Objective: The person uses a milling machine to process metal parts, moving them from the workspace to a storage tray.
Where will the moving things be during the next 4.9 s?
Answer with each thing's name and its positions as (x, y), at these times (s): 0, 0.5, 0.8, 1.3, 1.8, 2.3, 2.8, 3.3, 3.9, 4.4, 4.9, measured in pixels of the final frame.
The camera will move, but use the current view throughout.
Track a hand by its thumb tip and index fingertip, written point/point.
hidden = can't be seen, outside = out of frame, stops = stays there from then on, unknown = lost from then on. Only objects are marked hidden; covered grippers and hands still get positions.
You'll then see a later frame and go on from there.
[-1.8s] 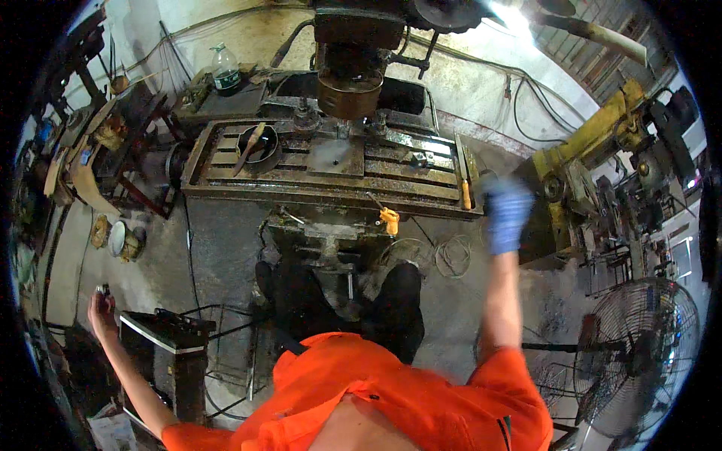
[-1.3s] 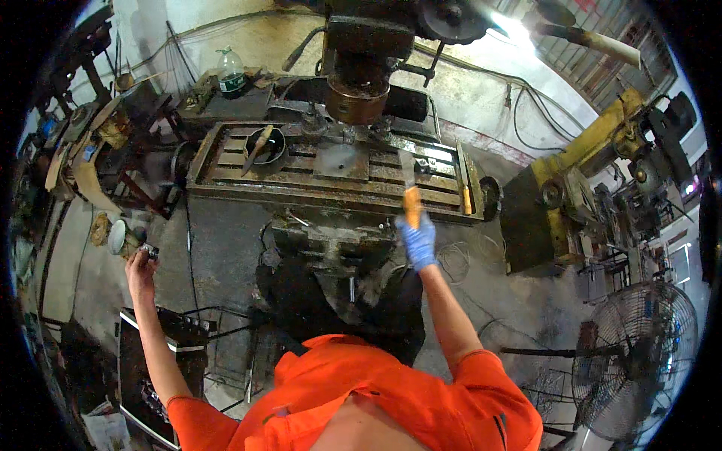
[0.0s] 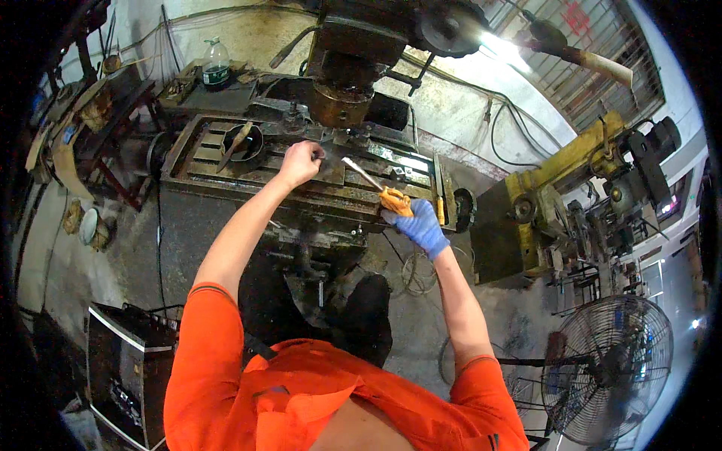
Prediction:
yellow air blow gun: (393, 200) (362, 229) stops
wooden-handled brush: (235, 145) (235, 145) (235, 145) (235, 145) (235, 145) (235, 137) (312, 141) (290, 149) (232, 142) stops
milling machine feed lever: (578, 56) (578, 56) (578, 56) (535, 109) (515, 122) (522, 122) (518, 134) (505, 136) (496, 137) (524, 150) (515, 125)
small metal block part: (318, 154) (321, 145) (324, 138) (322, 139) hidden hidden hidden hidden hidden hidden hidden
left hand: (316, 161)/(316, 154) (321, 153)/(321, 145) (325, 144)/(314, 135) (321, 145)/(308, 134) (296, 144)/(288, 127) (230, 150)/(230, 145) (306, 142)/(305, 139) (275, 152)/(274, 147) (218, 159)/(210, 145) (114, 349)/(107, 346) (140, 400)/(143, 400)
right hand: (381, 217)/(384, 213) (369, 244)/(378, 241) (434, 222)/(437, 214) (592, 155)/(576, 138) (563, 180)/(544, 165) (555, 168)/(549, 161) (561, 184)/(539, 175) (543, 188)/(520, 185) (524, 188)/(507, 179) (534, 167)/(550, 167) (550, 165)/(545, 160)

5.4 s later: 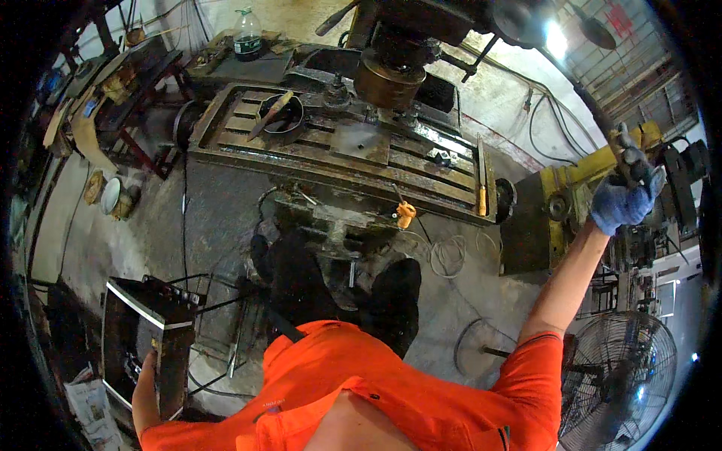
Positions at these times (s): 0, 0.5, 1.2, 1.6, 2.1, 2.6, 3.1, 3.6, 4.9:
yellow air blow gun: (405, 212) (405, 212) (424, 197) (399, 177) (376, 195) (439, 196) (400, 211) stops
milling machine feed lever: (602, 121) (637, 105) (637, 105) (637, 105) (637, 105) (637, 105) (637, 105) (637, 105) (589, 127)
small metal block part: hidden hidden (150, 240) (171, 242) (240, 206) (364, 135) (357, 129) (371, 117) (367, 116)
left hand: (156, 368)/(167, 366) (150, 350)/(161, 354) (141, 242)/(146, 229) (158, 233)/(165, 232) (235, 198)/(236, 201) (367, 134)/(354, 125) (352, 136)/(354, 129) (368, 125)/(369, 115) (367, 121)/(357, 113)
right hand: (648, 171)/(632, 152) (599, 193)/(602, 184) (413, 213)/(418, 212) (402, 201)/(420, 197) (385, 225)/(396, 230) (433, 223)/(436, 222) (401, 217)/(410, 212) (427, 208)/(401, 210) (632, 196)/(611, 181)

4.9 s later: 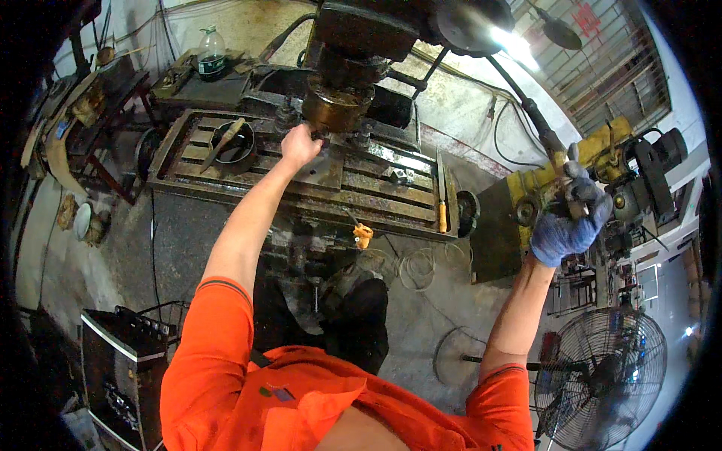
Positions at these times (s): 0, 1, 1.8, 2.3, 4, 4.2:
wooden-handled brush: (222, 143) (261, 144) (309, 147) (299, 164) (313, 136) (300, 137)
milling machine feed lever: (547, 138) (542, 149) (533, 157) (529, 167) hidden hidden
left hand: (320, 143)/(310, 136) (241, 155)/(246, 150) (295, 155)/(298, 153) (278, 170)/(285, 164) (295, 144)/(297, 143) (286, 144)/(289, 143)
right hand: (600, 204)/(576, 190) (588, 208)/(563, 193) (569, 212)/(546, 215) (540, 213)/(523, 208) (625, 124)/(632, 121) unknown

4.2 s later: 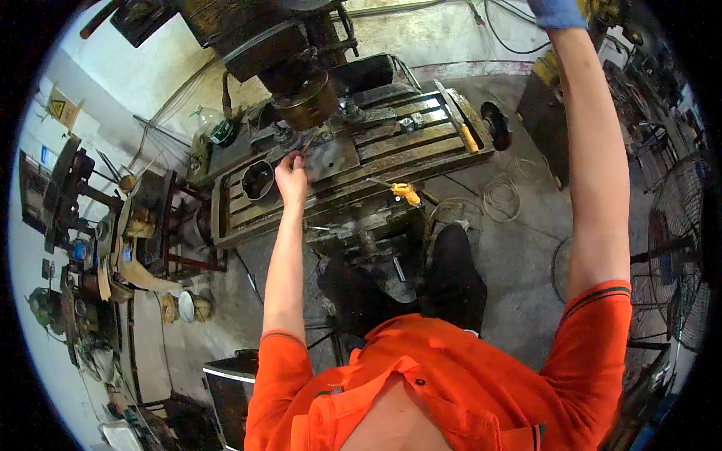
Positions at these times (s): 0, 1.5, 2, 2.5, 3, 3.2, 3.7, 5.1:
yellow air blow gun: (405, 193) (360, 266) (341, 148) (349, 260) (325, 279) (339, 280) (338, 289) (393, 160)
wooden-handled brush: (306, 147) (251, 187) stops
small metal block part: hidden (323, 239) (277, 255) (315, 240) hidden hidden hidden hidden
small metal block part: hidden hidden hidden hidden hidden (246, 432) (256, 425) (311, 210)
left hand: (298, 158)/(302, 156) (311, 237)/(317, 230) (267, 253)/(267, 240) (302, 236)/(311, 231) (235, 377)/(225, 370) (248, 431)/(242, 431) (257, 432)/(250, 434) (302, 201)/(315, 200)

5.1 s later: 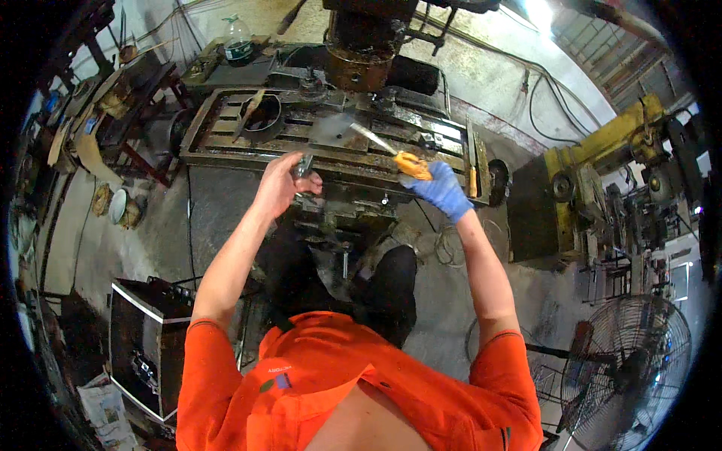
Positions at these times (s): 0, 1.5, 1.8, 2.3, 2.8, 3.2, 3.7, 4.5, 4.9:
yellow air blow gun: (410, 165) (391, 198) stops
milling machine feed lever: hidden (617, 15) (565, 83) (559, 91) (558, 92) (554, 104) (546, 105) (556, 101) (556, 92)
small metal block part: (302, 168) (349, 103) (350, 105) (348, 105) (334, 105) hidden hidden hidden hidden
left hand: (299, 155)/(310, 160) (351, 110)/(340, 103) (348, 112)/(337, 108) (348, 111)/(335, 109) (335, 115)/(329, 106) (237, 162)/(238, 147) (119, 285)/(115, 279) (150, 361)/(147, 358) (141, 357)/(139, 359)

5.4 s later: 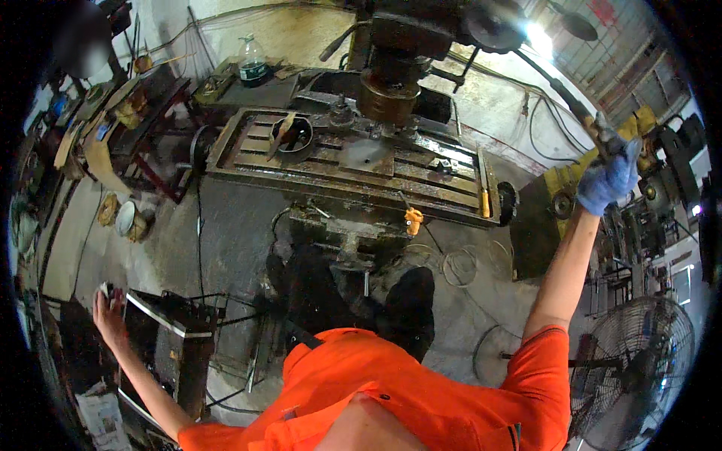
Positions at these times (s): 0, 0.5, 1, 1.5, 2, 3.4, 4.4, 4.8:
yellow air blow gun: (413, 219) (413, 219) (414, 218) (405, 171) (412, 214) (416, 219) stops
wooden-handled brush: (282, 133) (282, 133) (282, 133) (282, 133) (282, 133) (282, 133) (281, 130) (349, 129)
milling machine feed lever: (578, 109) (611, 66) (611, 66) (611, 66) (611, 66) (615, 60) (566, 124) (568, 127)
small metal block part: (109, 292) (211, 176) (232, 193) (259, 208) (344, 175) (377, 131) hidden hidden
left hand: (101, 294)/(104, 285) (211, 179)/(212, 169) (232, 188)/(227, 183) (255, 202)/(252, 206) (343, 173)/(337, 175) (378, 137)/(364, 125) (276, 151)/(273, 135) (342, 135)/(343, 132)
right hand: (625, 148)/(615, 133) (604, 163)/(609, 152) (401, 228)/(404, 228) (405, 190)/(416, 194) (412, 237)/(424, 234) (671, 113)/(660, 89) (603, 175)/(586, 165) (605, 178)/(587, 164)

